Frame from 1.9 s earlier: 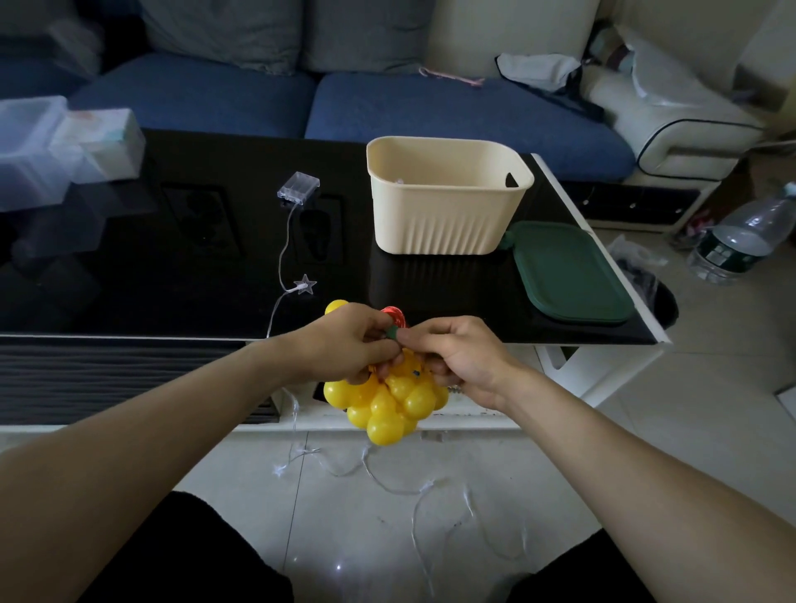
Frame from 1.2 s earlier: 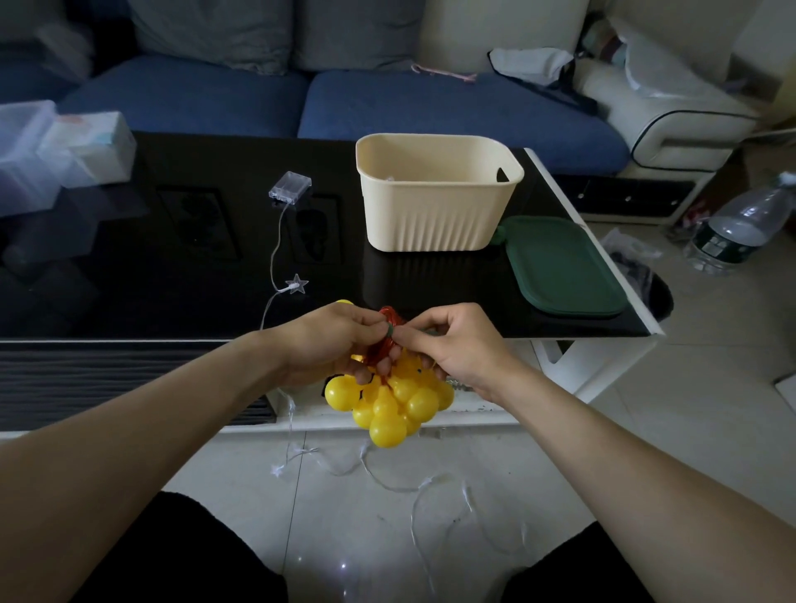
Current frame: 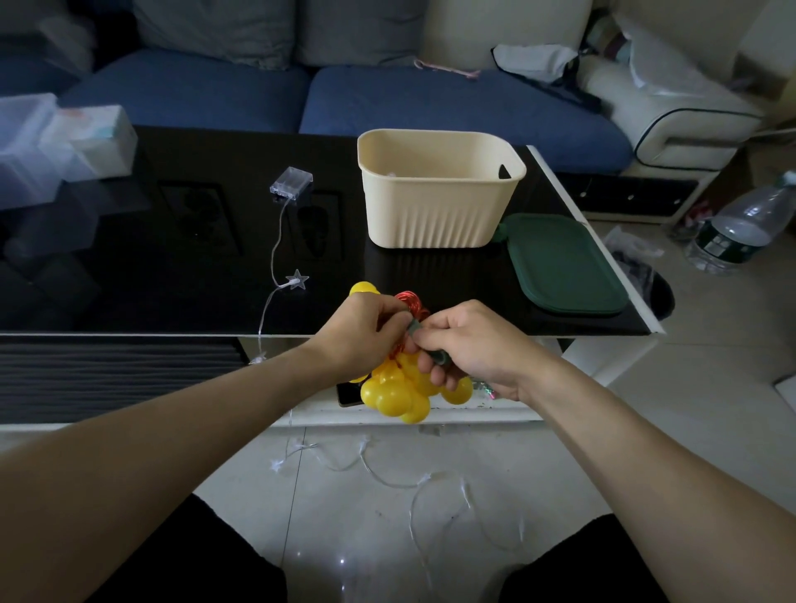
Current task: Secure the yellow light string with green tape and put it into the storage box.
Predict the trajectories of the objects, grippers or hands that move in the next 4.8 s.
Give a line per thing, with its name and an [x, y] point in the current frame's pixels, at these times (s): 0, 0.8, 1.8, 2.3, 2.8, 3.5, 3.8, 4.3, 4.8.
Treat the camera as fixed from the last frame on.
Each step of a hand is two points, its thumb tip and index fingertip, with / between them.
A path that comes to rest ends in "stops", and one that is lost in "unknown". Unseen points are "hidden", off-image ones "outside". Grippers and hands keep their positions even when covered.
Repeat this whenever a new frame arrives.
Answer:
yellow gourd light string with red wire: [400, 377] [391, 394] [401, 416] [394, 402] [393, 393] [395, 384] [396, 381] [366, 384] [361, 380]
green tape strip: [429, 347] [435, 353] [428, 348] [395, 319] [402, 321] [409, 320] hidden hidden hidden
left hand: [406, 313]/[408, 341] [413, 348]/[410, 340] [422, 377]/[412, 364] [410, 351]/[409, 352] [410, 322]/[397, 341] [411, 307]/[412, 317] [416, 296]/[412, 328] [389, 297]/[380, 331] [372, 304]/[373, 320]
right hand: [413, 336]/[408, 356] [416, 336]/[411, 360] [412, 334]/[415, 351] [426, 320]/[413, 315] [399, 351]/[413, 332] [399, 333]/[411, 312] [403, 322]/[416, 304] [376, 321]/[406, 305] [396, 324]/[388, 318]

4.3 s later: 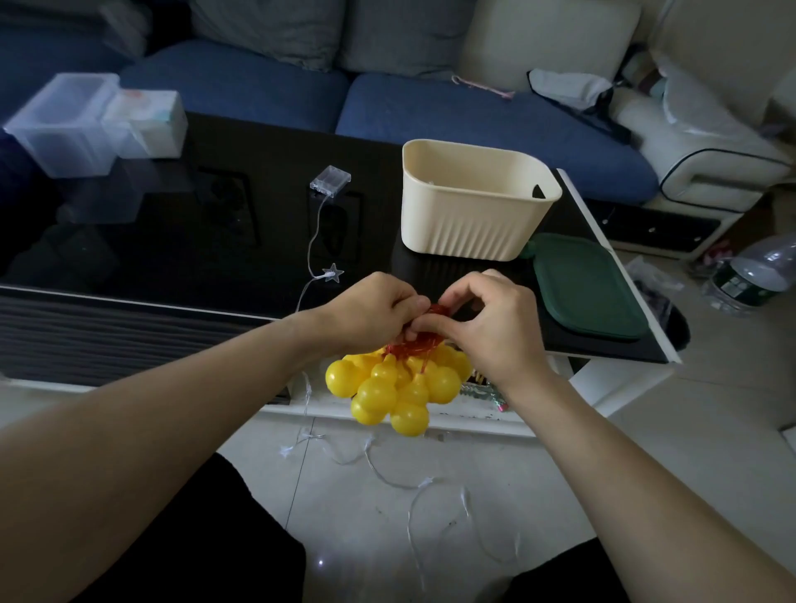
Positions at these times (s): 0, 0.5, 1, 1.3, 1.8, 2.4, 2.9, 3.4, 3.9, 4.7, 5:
yellow gourd light string with red wire: [398, 377] [390, 373] [403, 381] [385, 374] [399, 369] [383, 377] [381, 386] [392, 384] [407, 393] [400, 400] [395, 389]
green tape strip: hidden hidden [415, 314] [407, 309] [418, 305] [408, 310] [421, 315] [434, 320] [438, 313] [432, 318] [427, 315]
left hand: [427, 297]/[414, 328] [408, 302]/[407, 317] [412, 293]/[414, 326] [402, 283]/[404, 318] [415, 285]/[421, 318] [404, 289]/[394, 324] [411, 302]/[401, 327] [420, 309]/[413, 334] [427, 318]/[424, 344] [420, 334]/[446, 331] [416, 314]/[445, 293]
right hand: [414, 318]/[443, 306] [429, 324]/[423, 317] [432, 327]/[425, 324] [407, 323]/[413, 314] [423, 316]/[426, 311] [413, 314]/[414, 297] [402, 334]/[412, 333] [421, 336]/[418, 328] [431, 294]/[445, 304] [420, 300]/[439, 319] [417, 297]/[430, 322]

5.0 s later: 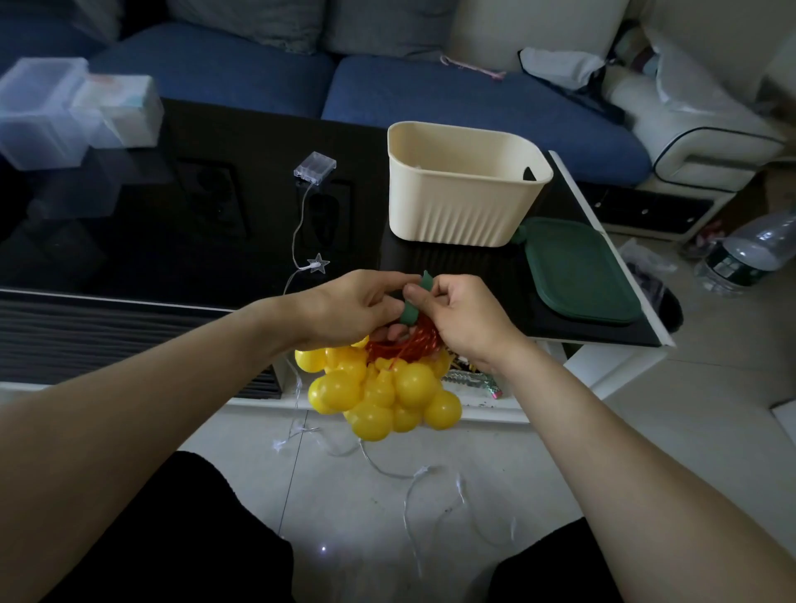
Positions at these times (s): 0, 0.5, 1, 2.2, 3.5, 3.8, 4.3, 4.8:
yellow gourd light string with red wire: [383, 382] [394, 374] [418, 370] [422, 364] [429, 371] [425, 368] [437, 363] [437, 363]
green tape strip: [414, 305] [428, 288] [437, 296] [441, 306] [439, 289] [433, 299] stops
left hand: [402, 305]/[433, 282] [417, 299]/[438, 255] [434, 300]/[439, 288] [432, 282]/[437, 281] [421, 303]/[440, 309] [444, 276]/[438, 300] [434, 284]/[438, 302] [451, 273]/[446, 310]
right hand: [404, 286]/[418, 312] [404, 284]/[415, 311] [429, 297]/[431, 305] [448, 305]/[460, 276] [439, 285]/[445, 282] [434, 287]/[445, 284] [441, 301]/[450, 280] [445, 294]/[456, 279]

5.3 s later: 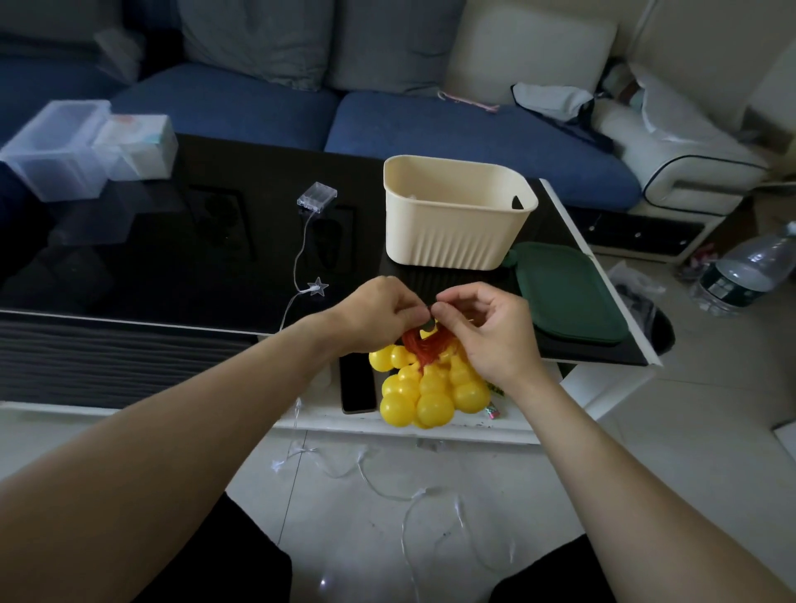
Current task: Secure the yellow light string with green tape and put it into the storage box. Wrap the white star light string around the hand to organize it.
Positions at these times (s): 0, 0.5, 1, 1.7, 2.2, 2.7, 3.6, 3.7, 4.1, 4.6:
yellow gourd light string with red wire: [429, 377] [417, 310] [500, 105] [492, 187] [485, 196] [455, 194] stops
green tape strip: [429, 323] [419, 261] [451, 208] [485, 152] [482, 177] [478, 201] stops
white star light string: [316, 288] [316, 288] [316, 288] [316, 288] [316, 288] [316, 288] [382, 340] [395, 344] [420, 324] [440, 336]
left hand: [428, 309]/[429, 325] [413, 239]/[418, 266] [472, 39]/[475, 65] [494, 155]/[485, 158] [484, 200]/[466, 195] [400, 190]/[402, 187] [393, 330]/[388, 349] [401, 337]/[393, 352] [391, 324]/[389, 330] [398, 340]/[395, 357]
right hand: [433, 307]/[438, 297] [521, 267]/[507, 273] [503, 281]/[494, 285] [482, 290]/[475, 300] [466, 288]/[459, 302] [445, 306]/[441, 313] [380, 306]/[363, 326] [389, 314]/[374, 331] [434, 325]/[432, 344] [479, 338]/[485, 352]

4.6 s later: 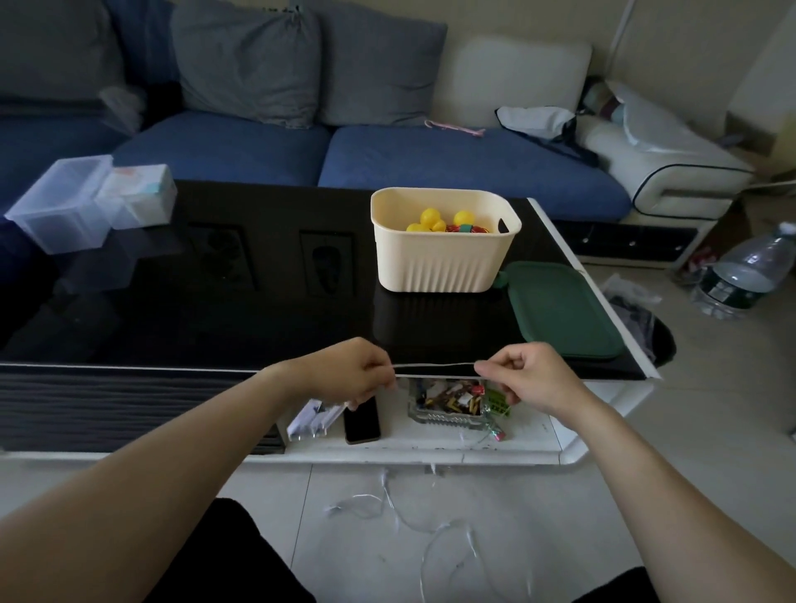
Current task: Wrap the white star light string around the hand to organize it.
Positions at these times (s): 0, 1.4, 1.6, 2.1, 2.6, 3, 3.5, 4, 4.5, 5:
white star light string: [433, 366] [421, 382] [418, 370] [412, 363] [409, 362] [398, 376] [389, 393] [401, 402] [396, 377] [403, 377]
left hand: [393, 371]/[391, 388] [420, 365]/[414, 395] [399, 341]/[413, 361] [393, 319]/[416, 343] [357, 301]/[371, 319] [350, 301]/[360, 319] [377, 313]/[399, 332] [403, 352]/[417, 383] [385, 321]/[402, 345] [396, 325]/[412, 350]
right hand: [472, 364]/[480, 378] [421, 354]/[423, 343] [425, 365]/[422, 377] [414, 365]/[420, 386] [437, 376]/[456, 404] [457, 382]/[468, 402] [424, 383]/[431, 389] [404, 411]/[417, 382] [424, 367]/[441, 350] [435, 343]/[426, 349]

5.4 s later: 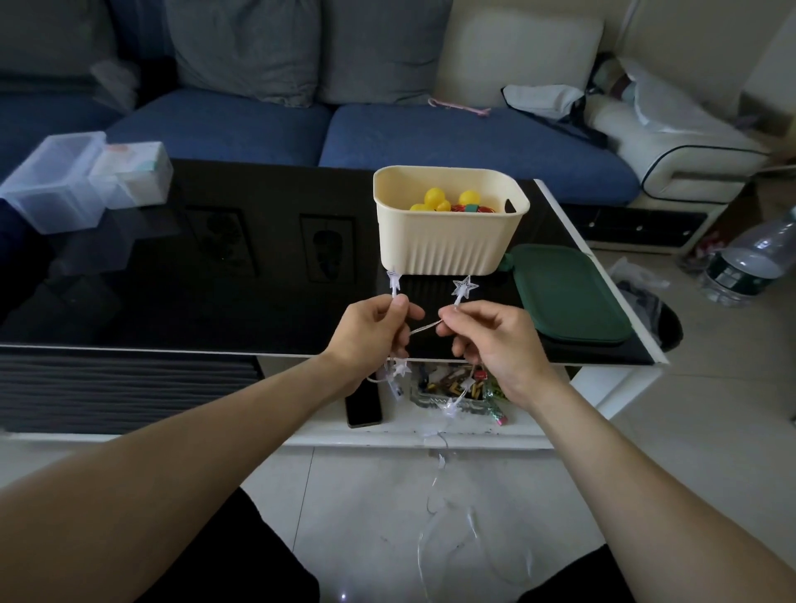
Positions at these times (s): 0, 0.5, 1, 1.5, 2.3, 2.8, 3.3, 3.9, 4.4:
white star light string: [410, 348] [410, 361] [420, 362] [421, 372] [418, 374] [389, 344] [391, 337] [380, 342] [380, 339]
left hand: [402, 298]/[419, 319] [387, 281]/[411, 301] [417, 301]/[435, 317] [429, 321]/[430, 343] [426, 338]/[435, 362] [375, 278]/[398, 298] [370, 270]/[402, 282] [348, 262]/[368, 277] [355, 264]/[375, 283]
right hand: [445, 311]/[440, 319] [452, 298]/[447, 305] [428, 321]/[426, 313] [432, 309]/[421, 326] [427, 324]/[424, 324] [420, 344]/[423, 351] [385, 364]/[384, 360] [387, 364]/[385, 374] [387, 382]/[403, 374]

